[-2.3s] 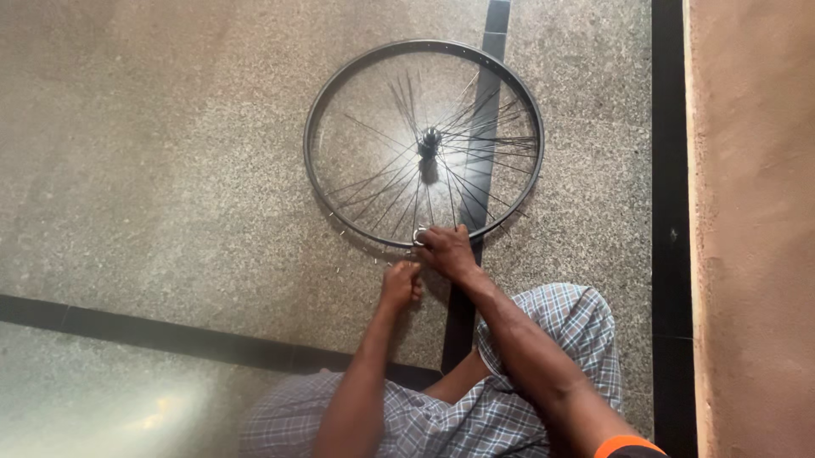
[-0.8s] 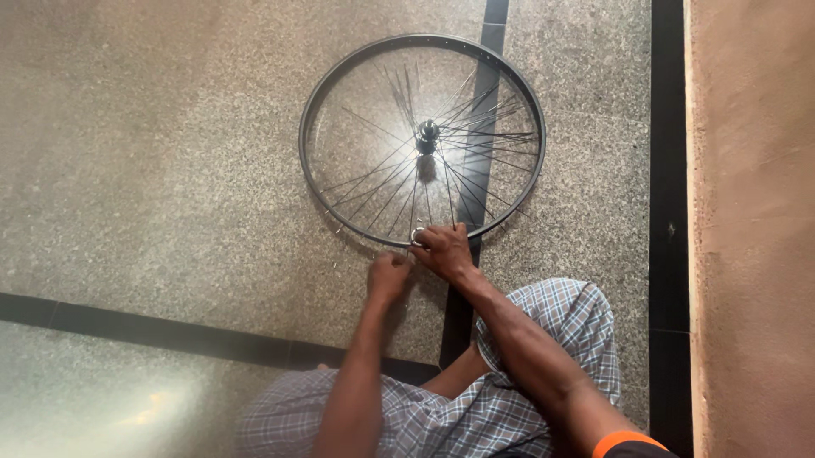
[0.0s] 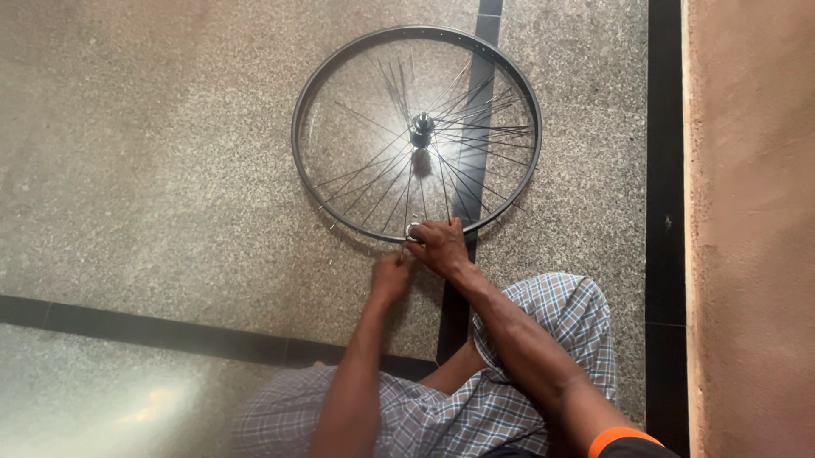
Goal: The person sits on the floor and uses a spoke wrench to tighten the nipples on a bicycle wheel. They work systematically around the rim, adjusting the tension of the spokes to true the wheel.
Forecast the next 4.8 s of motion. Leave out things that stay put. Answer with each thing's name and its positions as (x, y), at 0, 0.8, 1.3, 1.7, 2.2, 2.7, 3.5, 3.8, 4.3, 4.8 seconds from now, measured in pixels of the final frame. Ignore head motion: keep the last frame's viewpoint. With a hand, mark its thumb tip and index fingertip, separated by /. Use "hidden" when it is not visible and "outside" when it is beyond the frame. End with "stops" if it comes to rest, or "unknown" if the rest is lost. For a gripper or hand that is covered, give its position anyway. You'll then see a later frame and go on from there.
left hand: (416, 259)/(406, 266) (410, 262)/(407, 267) (402, 256)/(402, 264) (405, 260)/(410, 265) (405, 259)/(407, 264) (405, 256)/(408, 265) (369, 237)/(367, 240) (375, 230)/(375, 236) (362, 230)/(363, 229) (378, 232)/(374, 231)

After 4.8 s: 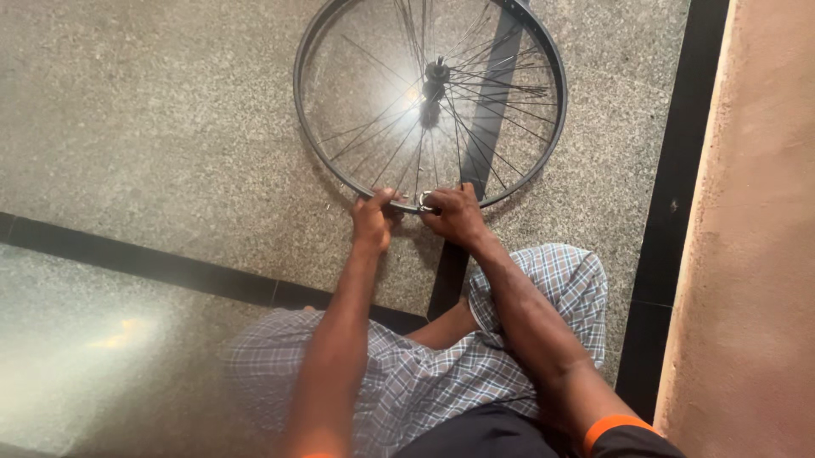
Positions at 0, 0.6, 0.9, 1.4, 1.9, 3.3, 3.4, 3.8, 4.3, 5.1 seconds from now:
black spoked bicycle wheel: (430, 92) (438, 97) (444, 99) (444, 98) (444, 102) (438, 103) (436, 104) (441, 109) (431, 115) (429, 104)
small round silver spoke wrench: (427, 201) (450, 168) (439, 172) (441, 165) (441, 152) (450, 134) (447, 150) (506, 149) (472, 164) (456, 155)
left hand: (388, 191)/(383, 191) (398, 203)/(402, 205) (410, 211)/(413, 216) (405, 207)/(408, 207) (404, 209)/(402, 207) (395, 201)/(390, 199) (393, 198)/(388, 198) (385, 198)/(389, 201) (343, 211)/(357, 197) (363, 214)/(392, 204)
right hand: (425, 213)/(432, 212) (433, 183)/(448, 174) (428, 174)/(440, 184) (435, 181)/(434, 174) (435, 169)/(441, 156) (451, 151)/(446, 145) (446, 159)/(446, 152) (493, 154)/(496, 157) (471, 173)/(469, 171) (451, 170)/(446, 165)

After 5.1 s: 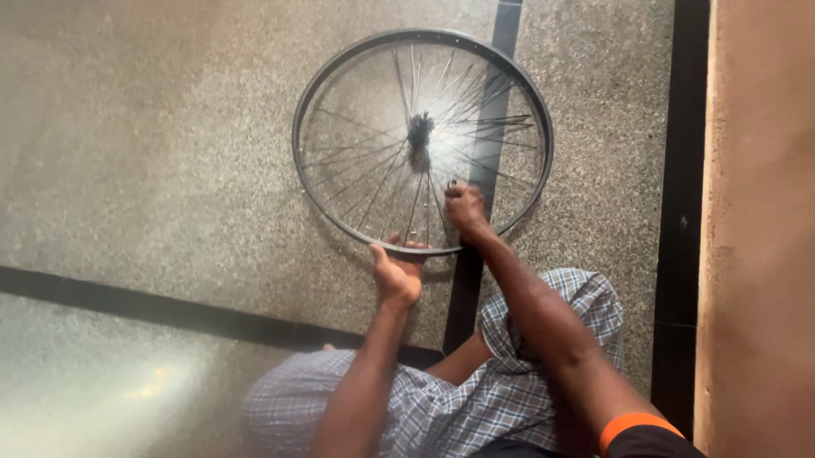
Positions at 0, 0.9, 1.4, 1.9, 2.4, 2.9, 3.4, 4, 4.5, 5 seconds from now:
black spoked bicycle wheel: (423, 141) (412, 136) (418, 129) (410, 133) (414, 128) (417, 127) (429, 126) (431, 123) (434, 120) (440, 119)
small round silver spoke wrench: (453, 186) (456, 160) (451, 174) (446, 187) (441, 200) (443, 198) (472, 191) (461, 189) hidden hidden
left hand: (368, 247)/(395, 235) (357, 243)/(391, 232) (365, 234)/(396, 231) (360, 233)/(391, 229) (362, 236)/(394, 222) (373, 238)/(397, 227) (339, 216)/(334, 207) (356, 213)/(369, 216) (383, 217)/(384, 219) (389, 220)/(385, 222)
right hand: (450, 199)/(444, 195) (447, 170)/(449, 172) unknown

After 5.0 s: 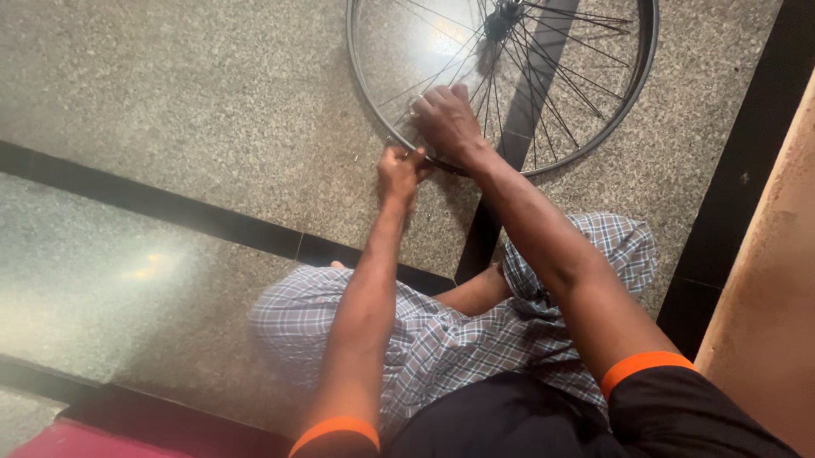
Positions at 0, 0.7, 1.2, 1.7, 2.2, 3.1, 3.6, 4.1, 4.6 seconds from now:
black spoked bicycle wheel: (502, 32) (513, 41) (515, 23) (516, 9) (450, 7) (444, 27) (444, 21) (445, 16) (447, 8)
small round silver spoke wrench: hidden (457, 123) (468, 124) (479, 126) (471, 124) (485, 145) (490, 146) (494, 148) (499, 150)
left hand: (419, 147)/(414, 149) (401, 143)/(407, 142) (372, 130)/(381, 132) (405, 132)/(409, 141) (419, 138)/(422, 141) (419, 124)/(438, 129) (416, 126)/(434, 123) (419, 128)/(437, 127) (419, 130)/(434, 131)
right hand: (412, 117)/(420, 115) (442, 133)/(448, 132) (453, 140)/(457, 141) (469, 137)/(478, 139) (458, 133)/(471, 136) (453, 142)/(459, 148) (478, 136)/(461, 149) (469, 148)/(460, 155) (481, 144)/(475, 148)

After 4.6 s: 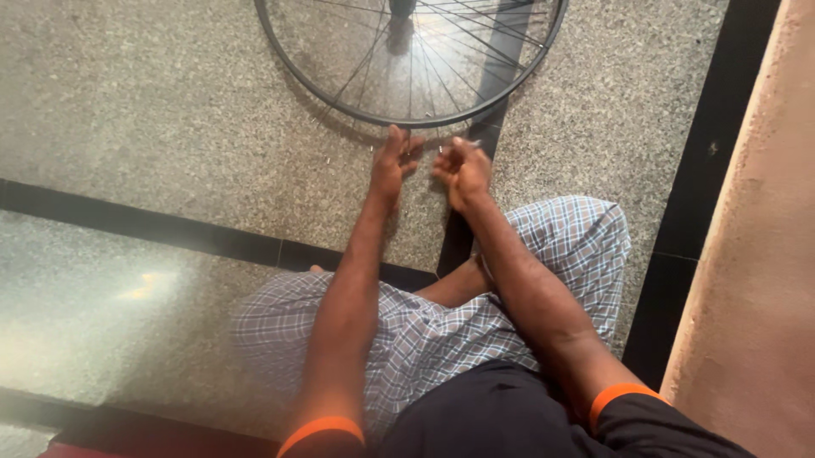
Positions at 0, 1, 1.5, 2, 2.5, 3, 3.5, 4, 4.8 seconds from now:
black spoked bicycle wheel: (410, 8) (412, 18) (411, 24) (410, 20) outside (420, 9) (426, 5) (428, 6) (433, 8)
small round silver spoke wrench: (475, 145) (463, 139) (459, 137) (471, 139) (457, 160) (447, 155) (467, 150) (460, 150) hidden
left hand: (392, 132)/(410, 131) (391, 130)/(411, 130) (391, 127)/(410, 126) (391, 129)/(410, 129) (403, 135)/(417, 136) (433, 147)/(436, 151) (411, 154)/(400, 154) (424, 156)/(424, 158) (426, 158)/(423, 163)
right hand: (457, 140)/(451, 145) (432, 148)/(443, 141) (448, 145)/(443, 142) (441, 150)/(451, 141) (435, 165)/(440, 173) (432, 156)/(429, 166) (444, 152)/(445, 150) (442, 152)/(438, 158) (454, 151)/(454, 150)

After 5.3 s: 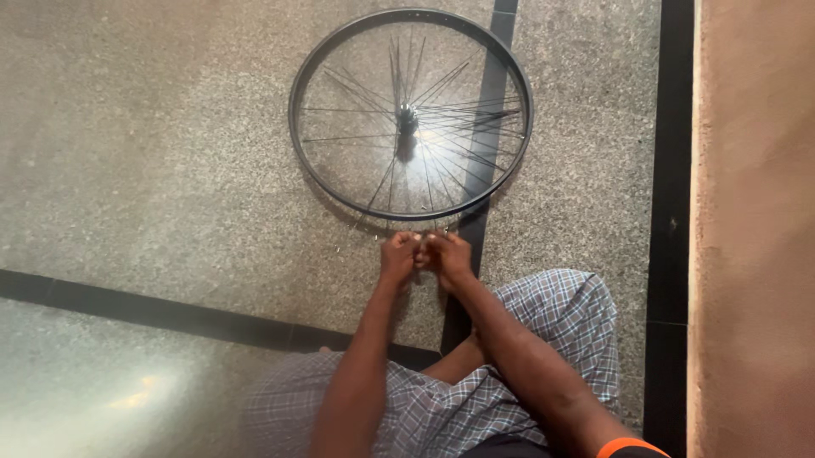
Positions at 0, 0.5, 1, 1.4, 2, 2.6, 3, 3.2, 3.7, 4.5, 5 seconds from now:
small round silver spoke wrench: hidden hidden (457, 227) hidden hidden (449, 228) (452, 228) (455, 229) (470, 235) (460, 210) (459, 237)
left hand: (418, 236)/(418, 239) (419, 236)/(418, 240) (420, 236)/(418, 241) (420, 236)/(419, 242) (421, 240)/(424, 245) (386, 224)/(382, 224) (398, 237)/(395, 242) (407, 236)/(407, 241) (400, 230)/(409, 237) (418, 242)/(420, 243) (423, 238)/(424, 242)
right hand: (433, 240)/(432, 237) (433, 237)/(430, 239) (443, 229)/(439, 233) (437, 234)/(437, 237) (441, 231)/(426, 238) (431, 235)/(433, 226) (434, 237)/(436, 229) (435, 236)/(438, 230) (443, 237)/(450, 233) (441, 217)/(442, 217) (445, 239)/(443, 249)

